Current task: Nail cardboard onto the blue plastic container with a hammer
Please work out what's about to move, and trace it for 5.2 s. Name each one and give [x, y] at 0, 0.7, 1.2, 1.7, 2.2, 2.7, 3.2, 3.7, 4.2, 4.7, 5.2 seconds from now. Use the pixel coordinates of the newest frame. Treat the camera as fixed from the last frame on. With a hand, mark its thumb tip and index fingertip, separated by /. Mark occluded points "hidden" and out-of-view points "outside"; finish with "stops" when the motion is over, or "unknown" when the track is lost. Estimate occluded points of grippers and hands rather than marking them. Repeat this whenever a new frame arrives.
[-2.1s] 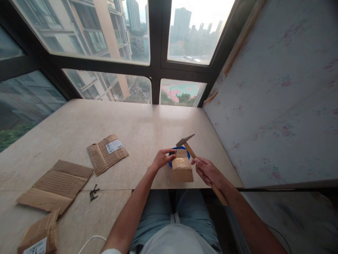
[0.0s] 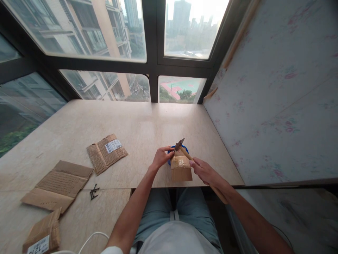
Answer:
wooden-handled hammer: [192, 161] [193, 162] [192, 162] [192, 163] [191, 163] [192, 164] [198, 164] [201, 161] [200, 162] [203, 158] [194, 163]
right hand: [191, 161]/[193, 168] [191, 162]/[193, 169] [190, 162]/[192, 169] [188, 164]/[192, 170] [189, 164]/[192, 171] [189, 163]/[192, 170] [190, 164]/[195, 166] [192, 162]/[197, 162] [191, 163]/[196, 164] [198, 157]/[199, 165] [191, 164]/[193, 170]

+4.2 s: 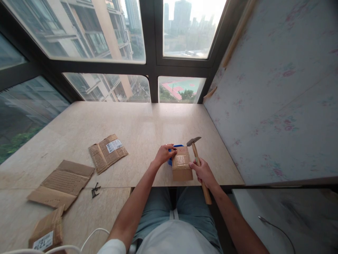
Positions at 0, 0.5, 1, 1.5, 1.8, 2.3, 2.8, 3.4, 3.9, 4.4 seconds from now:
wooden-handled hammer: [199, 162] [201, 157] [193, 162] [193, 162] [193, 162] [194, 162] [197, 159] [204, 158] [218, 158] [204, 159]
small folded cardboard piece with tape: [182, 164] [182, 164] [182, 164] [183, 164] [183, 164] [182, 164] [181, 162] [188, 162] [198, 158] [186, 164]
blue plastic container: [176, 154] [176, 154] [176, 154] [176, 154] [176, 154] [176, 154] [174, 155] [174, 156] [169, 149] [173, 158]
left hand: [176, 152]/[177, 150] [176, 152]/[178, 151] [177, 152]/[178, 154] [176, 153]/[178, 153] [176, 153]/[178, 153] [176, 153]/[178, 152] [176, 153]/[177, 148] [176, 168]/[169, 142] [161, 147]/[168, 150] [167, 158]/[180, 160]
right hand: [190, 163]/[195, 163] [197, 157]/[198, 164] [189, 163]/[192, 169] [190, 165]/[193, 170] [190, 165]/[193, 170] [190, 163]/[193, 169] [190, 157]/[193, 161] [195, 157]/[201, 159] [208, 156]/[214, 158] [194, 157]/[200, 158]

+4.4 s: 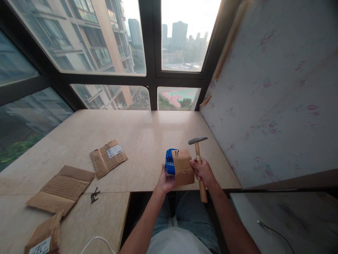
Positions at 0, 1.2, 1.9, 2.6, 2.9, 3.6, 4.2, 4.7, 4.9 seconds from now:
wooden-handled hammer: [200, 162] [193, 158] [191, 156] [194, 154] [193, 153] [192, 153] [192, 156] [196, 157] [198, 157]
left hand: [166, 162]/[178, 165] [170, 158]/[169, 156] [173, 157]/[172, 155] [174, 156]/[173, 154] [174, 156]/[174, 153] [175, 162]/[172, 153] [177, 168]/[172, 153] [177, 171]/[172, 153] [178, 172]/[172, 153]
right hand: [190, 160]/[196, 161] [184, 159]/[190, 159] [184, 158]/[188, 161] [186, 155]/[192, 157] [185, 155]/[190, 156] [185, 155]/[189, 157] [186, 155]/[188, 159] [189, 155]/[191, 159] [192, 154]/[193, 159]

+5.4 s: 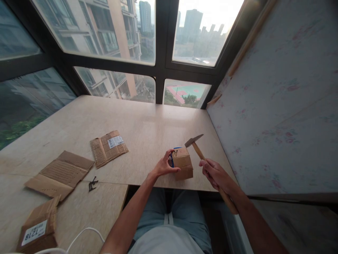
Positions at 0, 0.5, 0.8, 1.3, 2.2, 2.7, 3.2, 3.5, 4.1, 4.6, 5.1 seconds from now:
wooden-handled hammer: [203, 160] [194, 162] [193, 163] [193, 162] [180, 143] [184, 144] [185, 147] stops
right hand: [201, 161]/[201, 167] [190, 164]/[193, 171] [190, 164]/[191, 170] [191, 164]/[193, 172] [175, 148]/[178, 146] [176, 150]/[181, 148] [176, 151]/[181, 149] stops

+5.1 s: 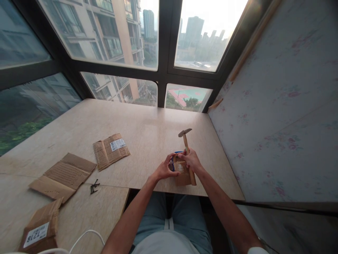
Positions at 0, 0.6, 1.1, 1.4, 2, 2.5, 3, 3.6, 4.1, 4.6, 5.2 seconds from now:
wooden-handled hammer: [188, 151] [192, 165] [193, 171] [193, 171] [194, 172] [192, 172] [192, 173] [189, 155] [185, 152] stops
right hand: [178, 153]/[184, 153] [188, 164]/[189, 170] [190, 172]/[192, 179] [190, 172]/[191, 179] [190, 171]/[191, 179] [188, 174]/[189, 179] [189, 174]/[189, 179] [180, 159]/[187, 160] [179, 156]/[183, 156] [180, 155]/[182, 156] [176, 155]/[181, 154]

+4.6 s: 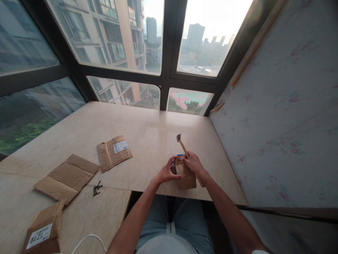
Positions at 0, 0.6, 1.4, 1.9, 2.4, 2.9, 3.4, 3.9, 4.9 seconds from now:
wooden-handled hammer: [187, 155] [186, 154] [187, 153] [186, 156] [185, 156] [193, 158] [202, 161] [198, 162] [197, 161]
left hand: [181, 178]/[177, 157] [182, 178]/[179, 157] [182, 178]/[178, 157] [182, 178]/[178, 157] [182, 178]/[178, 157] [182, 178]/[177, 157] [181, 177]/[177, 155] [182, 173]/[176, 153] [183, 168]/[173, 150]
right hand: [182, 158]/[185, 159] [179, 157]/[184, 157] [181, 155]/[184, 157] [180, 158]/[182, 159] [180, 158]/[181, 158] [188, 156]/[189, 161] [195, 162]/[199, 165] [191, 163]/[196, 164] [189, 160]/[194, 162]

